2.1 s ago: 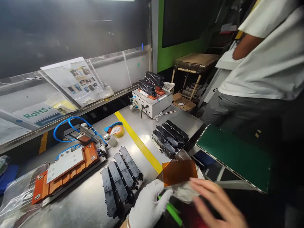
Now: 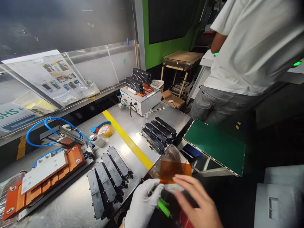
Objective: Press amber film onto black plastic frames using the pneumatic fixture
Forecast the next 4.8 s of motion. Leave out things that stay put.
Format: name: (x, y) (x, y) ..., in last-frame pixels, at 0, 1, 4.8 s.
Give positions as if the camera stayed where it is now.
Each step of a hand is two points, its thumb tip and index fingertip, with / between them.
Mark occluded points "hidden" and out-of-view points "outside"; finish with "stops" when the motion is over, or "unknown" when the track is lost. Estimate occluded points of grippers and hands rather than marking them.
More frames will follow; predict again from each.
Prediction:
amber film sheet: (175, 172) (167, 194) outside
left hand: (162, 187)/(164, 185) (168, 193)/(170, 192) outside
right hand: (180, 188)/(178, 178) (171, 184)/(166, 185) (43, 205)/(56, 208)

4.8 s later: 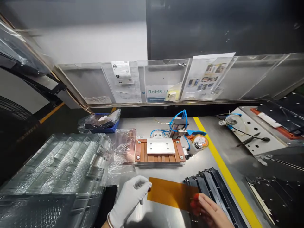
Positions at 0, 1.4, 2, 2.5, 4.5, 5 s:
amber film sheet: (173, 194) (161, 149) stops
black plastic frame: (191, 186) hidden hidden hidden (160, 186) (160, 160)
left hand: (151, 183)/(149, 188) (148, 144)/(145, 146) (148, 144)/(146, 146) (148, 143)/(147, 146) (158, 182)/(157, 177) (161, 166)/(158, 164)
right hand: (197, 192)/(192, 197) (171, 144)/(178, 149) (183, 150)/(181, 148) (188, 153)/(186, 151) unknown

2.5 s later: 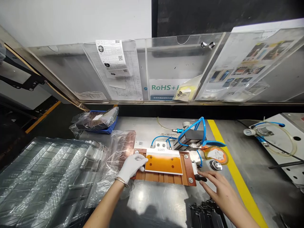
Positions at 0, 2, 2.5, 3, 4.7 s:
black plastic frame: hidden outside (162, 180) (162, 161) (164, 217)
left hand: (147, 158)/(145, 161) outside/(156, 216) (162, 195)/(158, 190) unknown

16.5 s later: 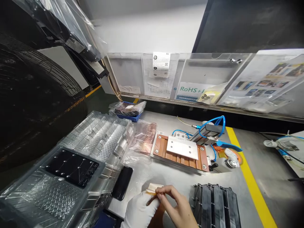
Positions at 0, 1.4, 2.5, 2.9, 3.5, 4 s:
amber film sheet: (154, 192) (180, 185) (188, 179) (186, 160) (186, 145) (185, 143)
stack of amber films: (154, 199) (162, 203) (148, 181) stops
left hand: (158, 198)/(160, 196) (162, 194)/(158, 199) (179, 174)/(180, 178) (169, 155)/(168, 159) (169, 143)/(167, 146) (168, 141)/(166, 144)
right hand: (161, 195)/(158, 195) (188, 174)/(183, 177) (183, 167)/(184, 173) (204, 162)/(200, 168) (198, 147)/(202, 156) (196, 144)/(201, 151)

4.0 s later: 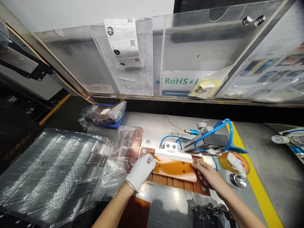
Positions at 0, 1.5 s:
amber film sheet: (175, 168) (176, 178)
left hand: (154, 160)/(150, 165) outside/(169, 208)

